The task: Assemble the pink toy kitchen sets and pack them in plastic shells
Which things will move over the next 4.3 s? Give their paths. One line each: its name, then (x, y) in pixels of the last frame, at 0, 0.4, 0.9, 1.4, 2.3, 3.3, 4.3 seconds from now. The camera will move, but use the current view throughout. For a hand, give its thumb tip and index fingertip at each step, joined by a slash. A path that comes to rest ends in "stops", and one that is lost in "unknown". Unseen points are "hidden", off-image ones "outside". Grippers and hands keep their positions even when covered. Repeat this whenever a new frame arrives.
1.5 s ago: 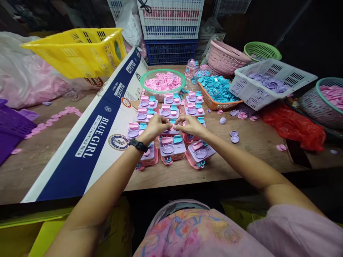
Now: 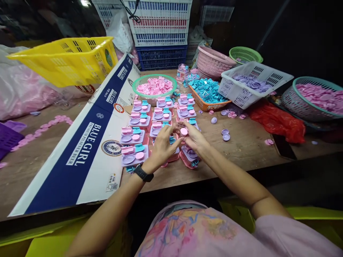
small round pink lid: (184, 131) (175, 135) (173, 148) (174, 147) hidden (172, 146) (172, 146)
left hand: (180, 136)/(180, 132) (175, 138)/(173, 137) (173, 153)/(170, 147) (165, 156)/(175, 148) (194, 137)/(196, 131) (183, 129)/(195, 129) (183, 130)/(193, 132)
right hand: (180, 117)/(179, 122) (178, 120)/(174, 130) (171, 149)/(177, 148) (175, 145)/(176, 147) (193, 132)/(192, 126) (195, 128)/(194, 126) (194, 125)/(195, 126)

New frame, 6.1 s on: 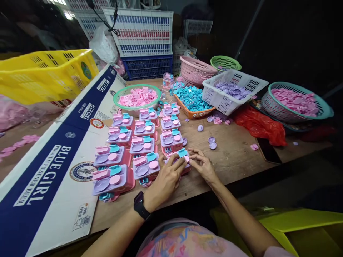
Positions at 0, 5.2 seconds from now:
right hand: (187, 160)/(186, 159) (65, 39)/(72, 33)

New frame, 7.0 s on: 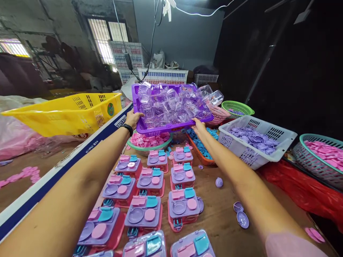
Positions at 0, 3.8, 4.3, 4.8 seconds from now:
purple basket of clear shells: (171, 109) (180, 111) stops
clear plastic shell: hidden (203, 159) (222, 191) (224, 211)
left hand: (145, 115)/(141, 111) (151, 143)/(148, 130) (173, 195)/(174, 170) outside
right hand: (191, 119)/(196, 120) (197, 130)/(196, 130) (218, 182)/(216, 175) (238, 233)/(231, 227)

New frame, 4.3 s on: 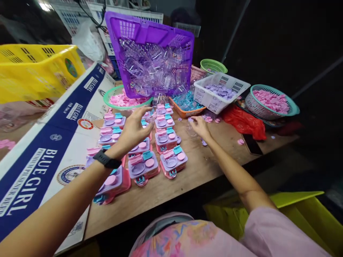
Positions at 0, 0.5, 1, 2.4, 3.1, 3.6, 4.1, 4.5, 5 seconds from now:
pink and purple toy kitchen set: (174, 161) (174, 161) (174, 161) (175, 168) (171, 167) (165, 166) (167, 165) (167, 166) (164, 167)
clear plastic shell: (192, 128) (189, 132) (172, 179) (161, 163) (149, 157) (143, 155) (150, 154) (152, 155) (149, 158)
small round pink lid: (181, 156) (181, 156) (181, 156) (187, 163) (185, 166) (183, 165) (185, 170) (187, 173) (187, 175)
left hand: (154, 123)/(154, 109) (173, 160)/(173, 140) (176, 181)/(161, 166) (181, 180)/(163, 159) (177, 185)/(166, 163) (173, 184)/(166, 161) (178, 172)/(172, 162) (179, 173)/(173, 164) (177, 170)/(172, 165)
right hand: (190, 122)/(189, 118) (196, 138)/(192, 137) (189, 181)/(189, 158) (183, 177)/(176, 151) (186, 183)/(175, 155) (185, 183)/(173, 155) (181, 167)/(183, 157) (174, 154)/(177, 165) (177, 154)/(178, 165)

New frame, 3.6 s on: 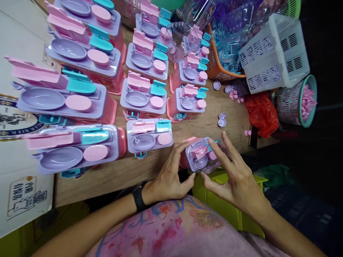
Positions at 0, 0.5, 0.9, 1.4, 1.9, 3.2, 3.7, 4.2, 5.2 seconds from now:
pink and purple toy kitchen set: (150, 136) (150, 136) (150, 136) (150, 136) (150, 136) (150, 136) (150, 136) (150, 136) (178, 154)
clear plastic shell: (205, 154) (211, 149) (212, 151) (209, 159) (209, 156) hidden hidden hidden hidden
clear plastic shell: hidden hidden hidden hidden hidden hidden (199, 25) (223, 125) (184, 156)
small round pink lid: (165, 138) (165, 138) (165, 138) (165, 138) (165, 138) (165, 138) (165, 138) (165, 138) (192, 154)
small round pink lid: (213, 155) (212, 161) (212, 164) (211, 165) (211, 165) hidden hidden hidden hidden
left hand: (192, 171)/(194, 144) (204, 161)/(194, 143) (205, 162)/(194, 145) (204, 157)/(192, 145) (203, 157)/(195, 147) unknown
right hand: (205, 172)/(209, 140) (218, 161)/(210, 140) (199, 133)/(198, 146) (200, 133)/(199, 147) (197, 142)/(201, 147) (199, 144)/(194, 138) (175, 49)/(177, 56) (239, 126)/(235, 129) (182, 172)/(200, 133)

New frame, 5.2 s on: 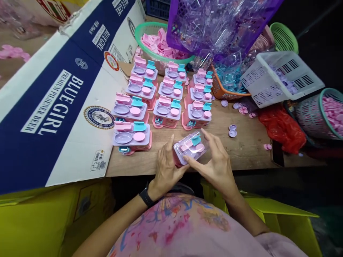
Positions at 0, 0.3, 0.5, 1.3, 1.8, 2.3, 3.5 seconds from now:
pink and purple toy kitchen set: (189, 148) (190, 150) (189, 150) (187, 155) (188, 156) (190, 156) (187, 159)
clear plastic shell: (192, 146) (190, 146) (188, 147) (189, 151) (188, 153) (189, 153) (187, 157)
small round pink lid: (200, 148) (199, 148) (198, 147) (196, 154) (196, 155) (197, 156) (195, 159)
left hand: (191, 162)/(173, 137) (190, 163)/(172, 137) (191, 164)/(172, 137) (186, 152)/(177, 140) (187, 152)/(180, 141) (188, 150)/(180, 142) (186, 149)/(177, 144)
right hand: (190, 154)/(202, 128) (187, 157)/(199, 129) (188, 159)/(195, 132) (198, 132)/(190, 134) (183, 131)/(187, 143) (186, 133)/(186, 142) (182, 136)/(188, 147)

